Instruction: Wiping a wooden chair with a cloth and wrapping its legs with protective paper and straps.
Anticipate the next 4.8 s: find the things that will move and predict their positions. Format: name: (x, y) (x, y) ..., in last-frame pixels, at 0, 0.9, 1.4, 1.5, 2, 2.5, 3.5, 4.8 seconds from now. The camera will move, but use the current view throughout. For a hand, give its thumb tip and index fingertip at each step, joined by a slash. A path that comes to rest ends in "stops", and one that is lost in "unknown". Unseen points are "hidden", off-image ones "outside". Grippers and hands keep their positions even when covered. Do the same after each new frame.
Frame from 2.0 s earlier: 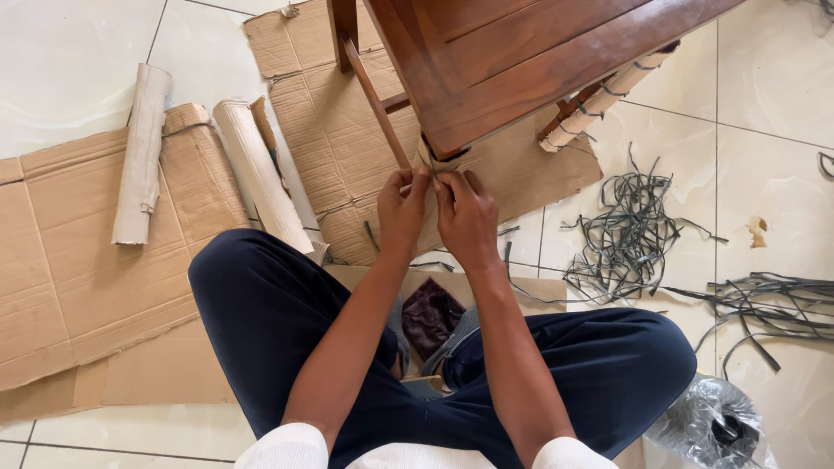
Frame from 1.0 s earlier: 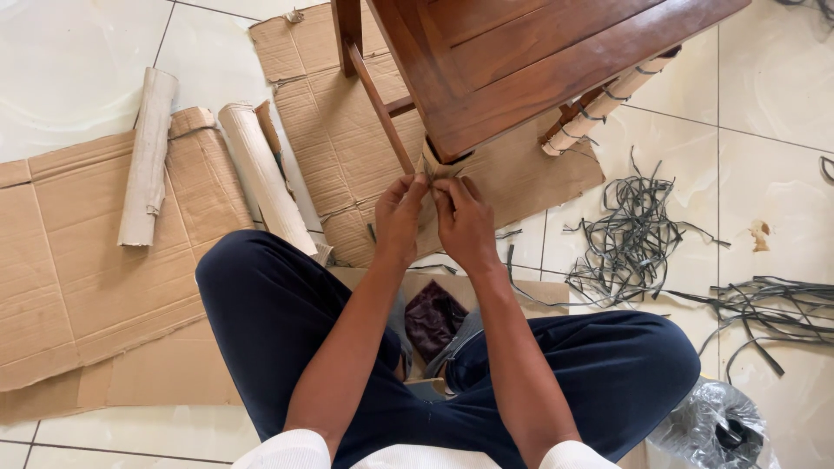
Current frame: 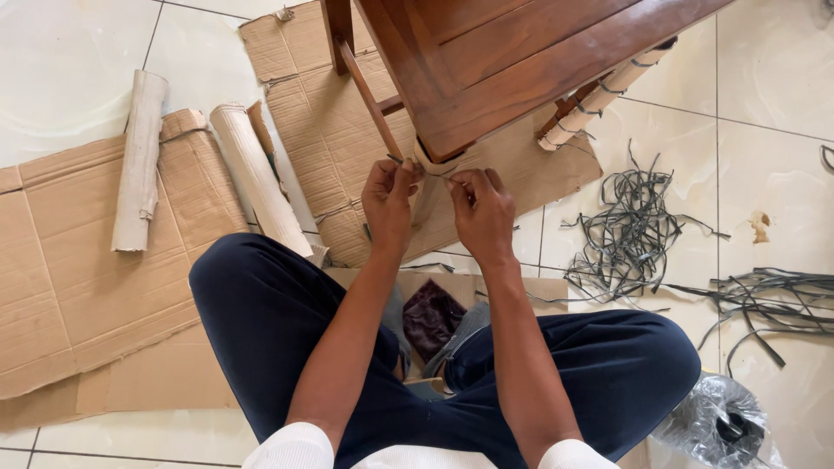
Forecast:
left hand: (407, 162)/(409, 172) (430, 187)/(425, 191) (422, 178)/(426, 169) (425, 179)/(428, 167) (425, 177)/(424, 170) stops
right hand: (451, 183)/(456, 180) (441, 185)/(435, 176) (435, 180)/(436, 174) (436, 178)/(437, 173) (436, 181)/(441, 174) (437, 182)/(436, 172) (438, 182)/(436, 172) (437, 187)/(438, 181)

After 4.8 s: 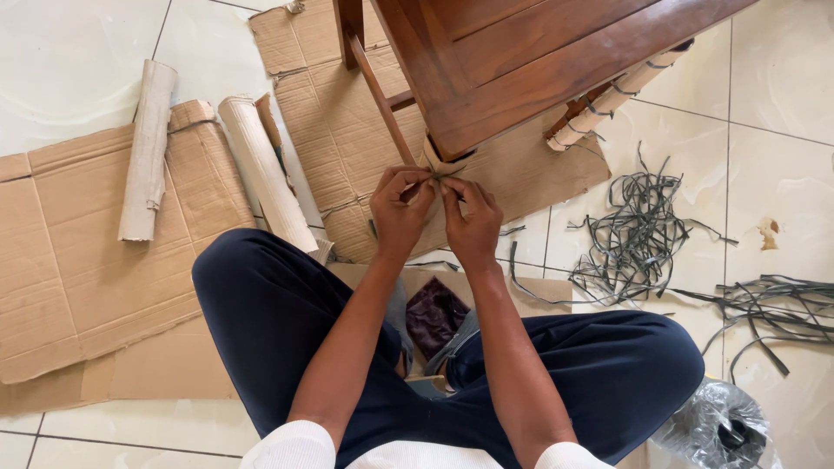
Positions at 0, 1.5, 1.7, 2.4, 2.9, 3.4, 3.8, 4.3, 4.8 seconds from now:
black plastic strap: hidden hidden hidden hidden hidden hidden hidden (611, 249) (541, 228)
left hand: (429, 180)/(430, 174) (432, 178)/(431, 178) (430, 178)/(431, 181) (418, 186)/(416, 161) (432, 186)/(410, 153) (433, 231)/(419, 232) (486, 269)/(481, 263) (486, 276)/(483, 269) (482, 255)/(481, 253)
right hand: (445, 188)/(445, 182) (438, 202)/(445, 191) (435, 205)/(442, 196) (446, 207)/(458, 189) (441, 226)/(451, 189) (483, 232)/(492, 218) (553, 243)/(565, 241) (583, 244)/(594, 241) (534, 240)/(535, 228)

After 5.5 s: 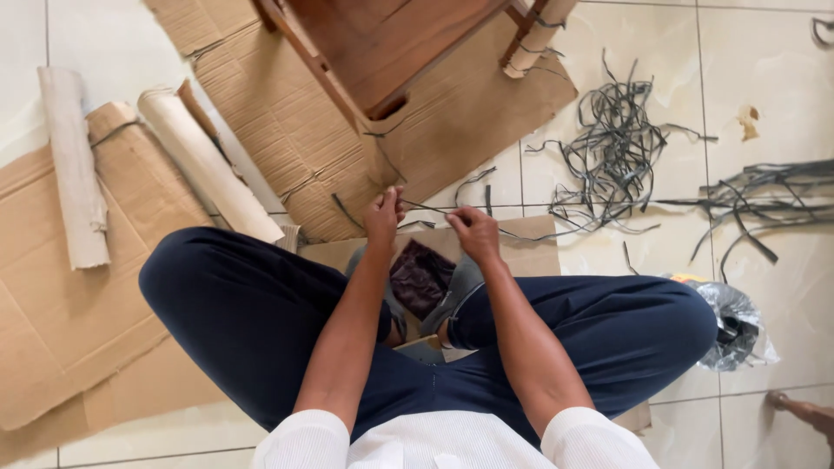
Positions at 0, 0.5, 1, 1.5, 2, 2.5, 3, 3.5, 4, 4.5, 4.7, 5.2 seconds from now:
black plastic strap: (427, 208) (402, 200) (411, 203) (433, 200) (431, 208) (435, 215) (408, 195) (403, 192) (449, 186) (420, 150) (422, 146) (415, 157)
left hand: (391, 190)/(401, 190) (326, 181)/(338, 174) (340, 174)/(356, 173) (377, 187)/(389, 190) (392, 202)/(401, 205) (397, 205)/(378, 202) (407, 190)/(411, 197) (377, 180)/(383, 185) (372, 170)/(328, 131) (374, 155)/(344, 116) (330, 129)/(344, 115) (335, 115)/(345, 114)
right hand: (447, 216)/(452, 214) (453, 206)/(454, 212) (463, 187)/(463, 211) (493, 167)/(481, 179) (468, 176)/(482, 158) (453, 177)/(459, 166) (408, 202)/(417, 178) (412, 189)/(410, 203) (452, 137)/(446, 149) (411, 123)/(404, 96) (412, 122)/(410, 88) (417, 130)/(414, 94)

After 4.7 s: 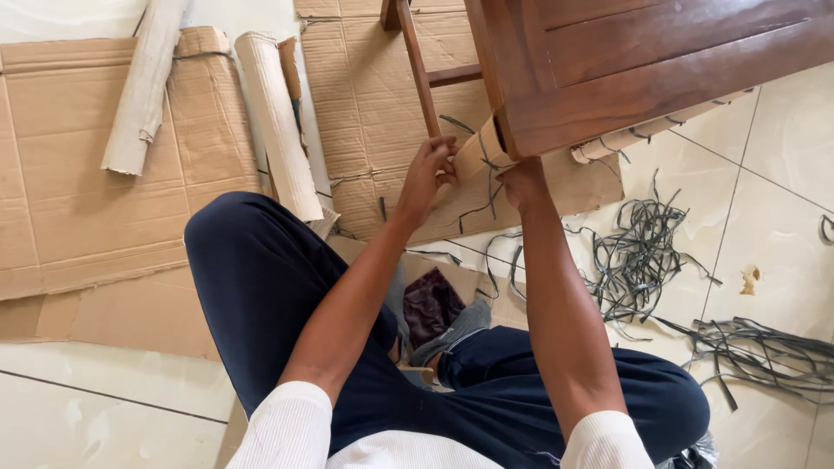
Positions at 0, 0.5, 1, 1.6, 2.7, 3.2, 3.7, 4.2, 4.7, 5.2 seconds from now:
black plastic strap: (495, 190) (493, 199) (470, 178) (474, 183) (467, 194) stops
left hand: (442, 148)/(454, 139) (452, 138)/(460, 140) (438, 166)/(441, 172) (457, 192)/(456, 184) (454, 205)/(460, 200) (457, 202)/(459, 203) (455, 205)/(450, 202) (433, 178)/(449, 180) (456, 187)/(455, 192) (458, 205)/(462, 189)
right hand: (497, 166)/(506, 136) (497, 175)/(506, 143) (507, 189)/(500, 188) (495, 195)/(489, 196) (476, 195)/(475, 198) (472, 196)/(471, 199) (474, 206)/(475, 191) (474, 201)/(477, 198) (476, 197)/(482, 196) (475, 201)/(475, 195)

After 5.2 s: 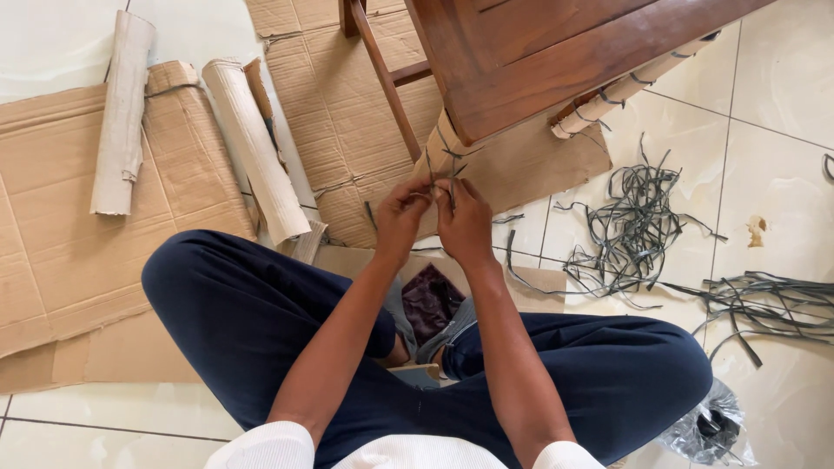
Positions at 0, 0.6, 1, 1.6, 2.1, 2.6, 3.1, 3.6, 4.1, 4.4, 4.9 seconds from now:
black plastic strap: (433, 182) (430, 183) (431, 179) (433, 178) (429, 182) (426, 179) (436, 174) (443, 171) stops
left hand: (428, 198)/(430, 181) (424, 189)/(421, 184) (411, 169)/(426, 181) (423, 183)/(427, 182) (420, 189)/(418, 185) (418, 183)/(419, 186) (412, 158)/(413, 165) (411, 142)/(412, 150) (425, 184)/(421, 186) (430, 203)/(421, 183) (453, 235)/(451, 237)
right hand: (440, 191)/(439, 185) (433, 192)/(434, 184) (433, 188)/(437, 188) (437, 184)/(440, 180) (435, 189)/(434, 186) (431, 191)/(433, 184) (453, 187)/(459, 186) (464, 181)/(467, 179) (469, 190)/(470, 187) (466, 199)/(469, 201) (475, 216)/(477, 231)

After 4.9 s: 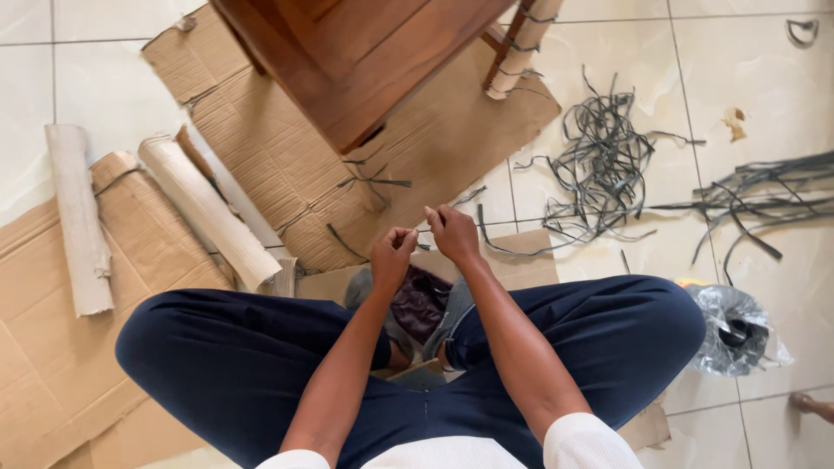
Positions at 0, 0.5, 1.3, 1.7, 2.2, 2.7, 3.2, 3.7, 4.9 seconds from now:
long black plastic strap: hidden hidden (592, 191) (577, 186) (583, 177) (543, 191) (456, 213) (446, 219) (425, 205)
left hand: (414, 232)/(413, 235) (468, 263)/(461, 249) (465, 287)/(462, 264) (465, 286)/(462, 265) (463, 285)/(462, 264) (460, 268)/(458, 255) (424, 237)/(424, 236) (404, 230)/(404, 229) (376, 232)/(373, 227)
right hand: (427, 208)/(436, 222) (477, 226)/(483, 224) (572, 197)/(589, 190) (559, 200)/(561, 194) (573, 187)/(574, 182) (518, 195)/(517, 189) (427, 250)/(430, 243) (409, 254)/(413, 250) (482, 211)/(484, 216)

